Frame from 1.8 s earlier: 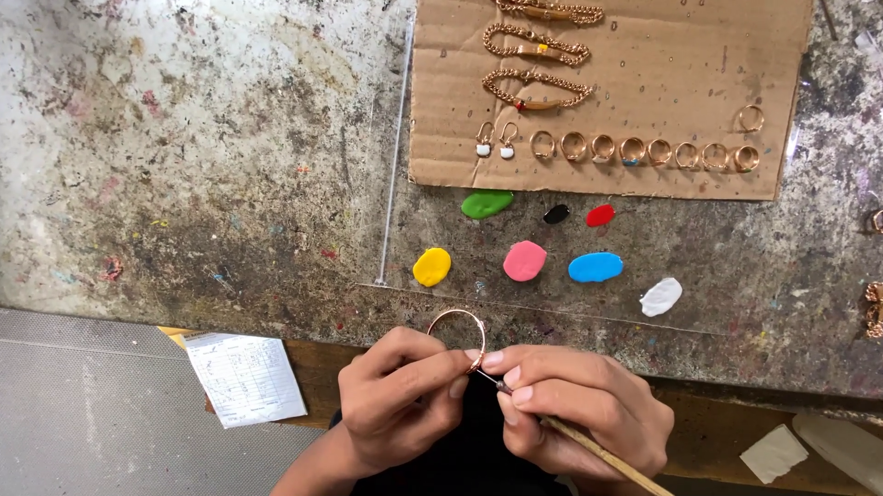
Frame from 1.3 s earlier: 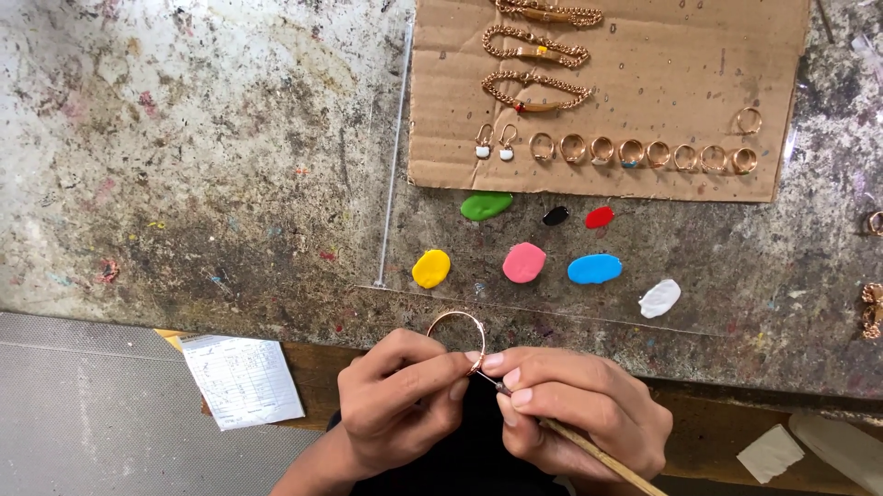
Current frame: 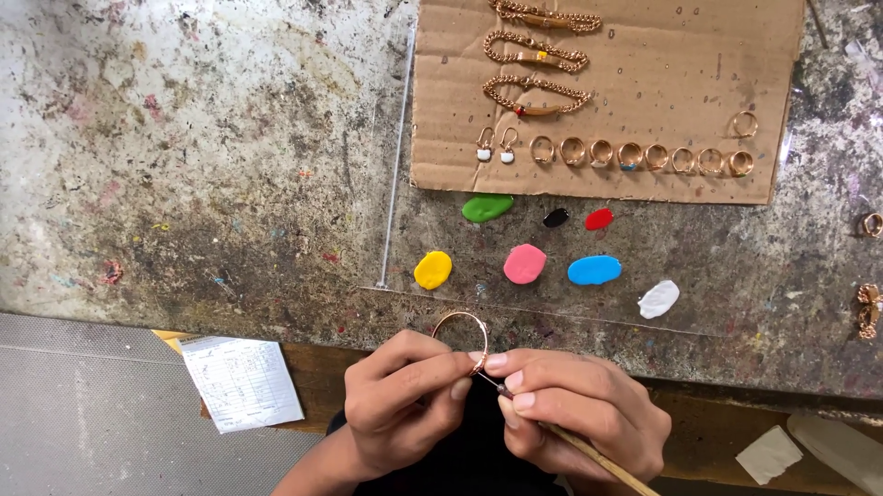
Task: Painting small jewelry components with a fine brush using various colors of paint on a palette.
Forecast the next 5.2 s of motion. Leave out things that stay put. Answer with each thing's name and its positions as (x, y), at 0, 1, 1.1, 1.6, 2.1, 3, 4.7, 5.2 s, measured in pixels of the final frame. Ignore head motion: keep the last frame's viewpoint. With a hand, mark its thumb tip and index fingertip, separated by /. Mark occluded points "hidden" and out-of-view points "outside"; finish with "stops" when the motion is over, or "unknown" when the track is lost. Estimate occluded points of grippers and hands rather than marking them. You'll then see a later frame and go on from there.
small rose-gold bangle: (459, 340) (459, 341) (458, 341) (458, 342) (458, 342) (457, 343) (439, 345) (406, 323)
fine brush with wooden handle: (575, 441) (568, 439) (568, 439) (565, 438) (565, 437) (564, 438) (649, 450) outside
left hand: (463, 375)/(469, 362) (462, 375)/(470, 361) (462, 376)/(470, 360) (462, 377)/(469, 360) (461, 379)/(470, 361) (461, 378)/(469, 362) (423, 390)/(445, 371) unknown
right hand: (503, 399)/(525, 401) (500, 399)/(522, 401) (500, 400)/(521, 402) (500, 401)/(521, 404) (500, 406)/(520, 401) (500, 407)/(521, 403) (648, 448)/(688, 490) outside

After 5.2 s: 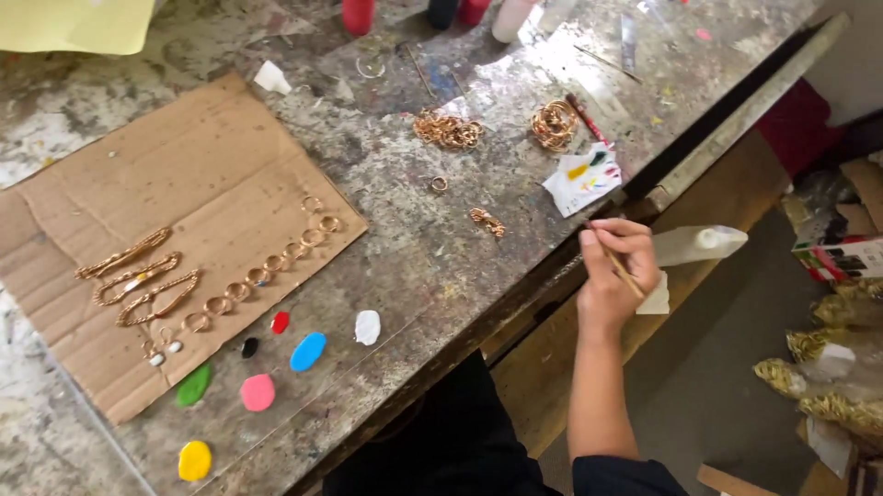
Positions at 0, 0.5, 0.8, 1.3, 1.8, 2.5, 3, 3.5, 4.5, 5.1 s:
fine brush with wooden handle: (615, 260) (602, 280) (389, 366) (292, 345) (290, 346) outside outside outside outside outside
right hand: (589, 231)/(599, 242) (578, 250)/(586, 256) (348, 364)/(345, 355) (252, 355)/(258, 348) (251, 358)/(257, 349) outside outside outside outside outside

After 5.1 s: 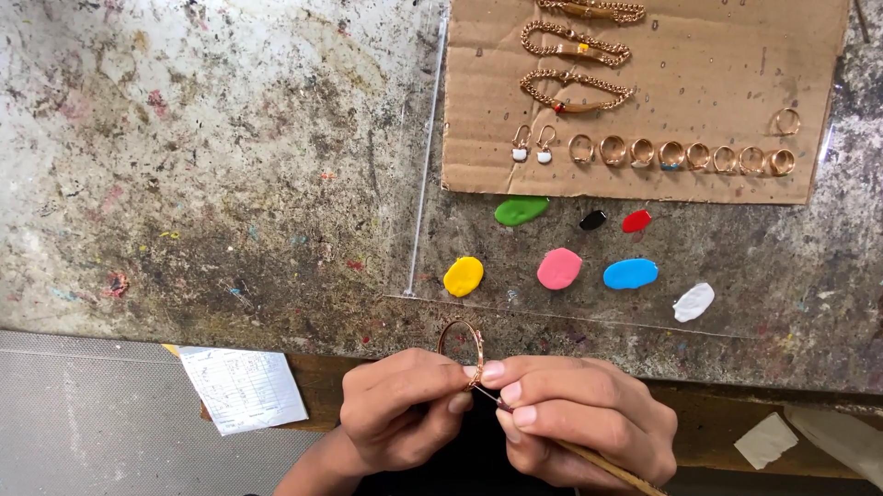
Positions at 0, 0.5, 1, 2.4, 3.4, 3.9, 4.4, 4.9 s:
fine brush with wooden handle: (574, 448) (572, 447) (569, 446) (572, 453) (782, 339) (751, 307) (750, 311) (679, 483)
right hand: (500, 415)/(526, 416) (499, 413)/(524, 413) (497, 420)/(523, 416) (528, 440)/(561, 432) (705, 285)/(727, 284) (679, 260)/(699, 258) (679, 260)/(698, 257) (608, 460)/(599, 438)

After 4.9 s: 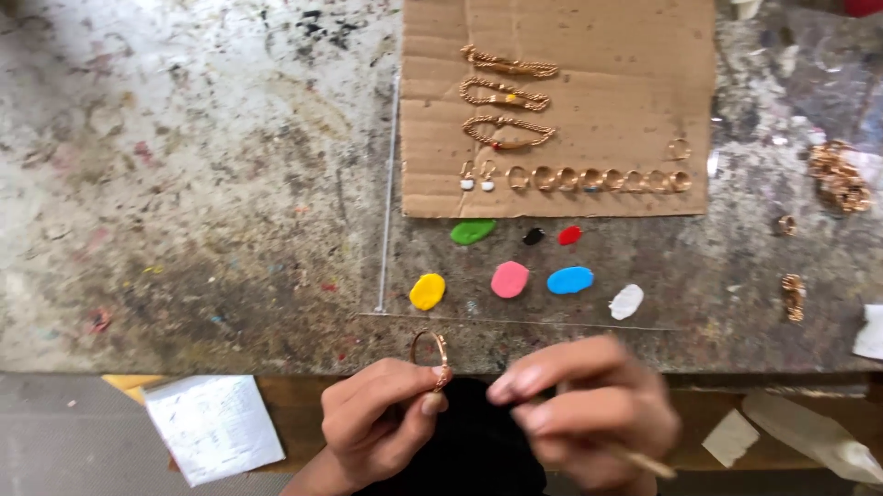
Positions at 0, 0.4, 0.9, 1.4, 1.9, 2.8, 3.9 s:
small rose-gold bangle: (430, 358) (429, 357) (427, 358) (426, 357) (426, 359) (425, 359) (425, 386)
fine brush with wooden handle: (600, 441) (554, 425) (539, 422) (532, 421) (530, 421) (529, 424) (541, 440)
left hand: (434, 399)/(436, 376) (434, 397)/(436, 376) (435, 396)/(434, 374) (432, 395)/(433, 374) (430, 394)/(433, 377) (428, 396)/(432, 375) (409, 413)/(426, 400)
right hand: (544, 429)/(539, 414) (481, 400)/(496, 404) (473, 398)/(491, 400) (469, 396)/(488, 398) (469, 397)/(487, 400) (473, 408)/(493, 404) (495, 415)/(506, 407)

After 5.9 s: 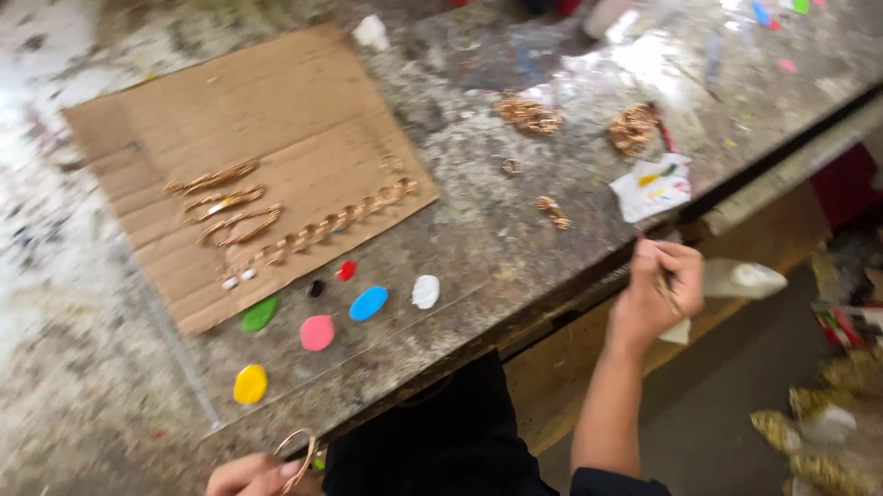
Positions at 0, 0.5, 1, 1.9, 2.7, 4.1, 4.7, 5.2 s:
small rose-gold bangle: (295, 460) (304, 475) (300, 467) (295, 472) (295, 475) (307, 482) stops
fine brush with wooden handle: (662, 282) (407, 336) (335, 369) (280, 409) (291, 408) (345, 447) stops
left hand: (304, 473)/(293, 465) outside/(297, 475) (276, 479)/(293, 463) (267, 482)/(293, 470) (267, 484)/(295, 470) (278, 477)/(302, 472) stops
right hand: (652, 247)/(651, 264) (369, 331)/(375, 323) (296, 364)/(300, 363) (241, 410)/(241, 408) (247, 412)/(253, 406) (294, 472)/(310, 472) stops

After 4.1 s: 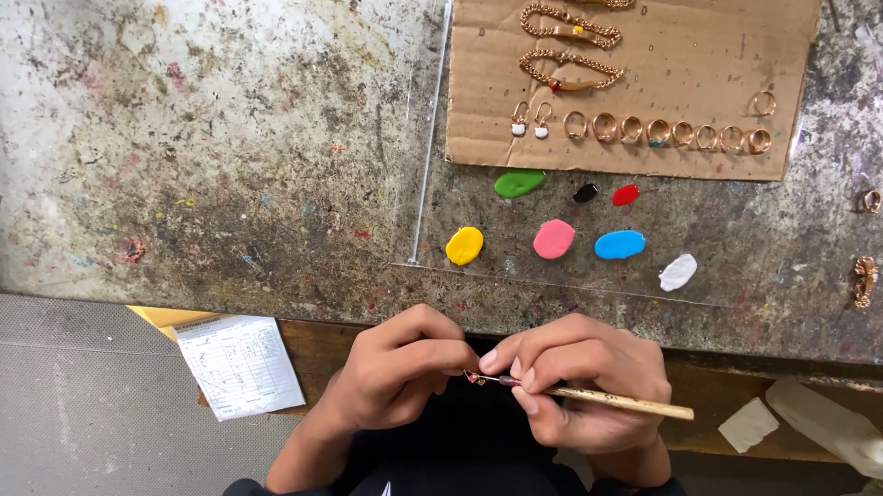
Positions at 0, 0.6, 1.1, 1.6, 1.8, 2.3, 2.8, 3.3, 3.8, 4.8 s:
fine brush with wooden handle: (590, 395) (591, 393) (590, 395) (587, 395) (588, 397) (633, 323) (539, 297) (587, 389) stops
left hand: (446, 349)/(472, 362) (447, 351)/(473, 362) (446, 351)/(472, 362) (444, 351)/(471, 364) (444, 352)/(470, 363) (466, 374)/(485, 368) (454, 375)/(473, 371) stops
right hand: (516, 377)/(525, 386) (520, 376)/(526, 386) (519, 379)/(524, 386) (517, 379)/(523, 388) (516, 384)/(526, 389) (550, 281)/(566, 285) (474, 264)/(481, 263) (517, 386)/(534, 382) (512, 390)/(530, 387) (510, 386)/(527, 388)

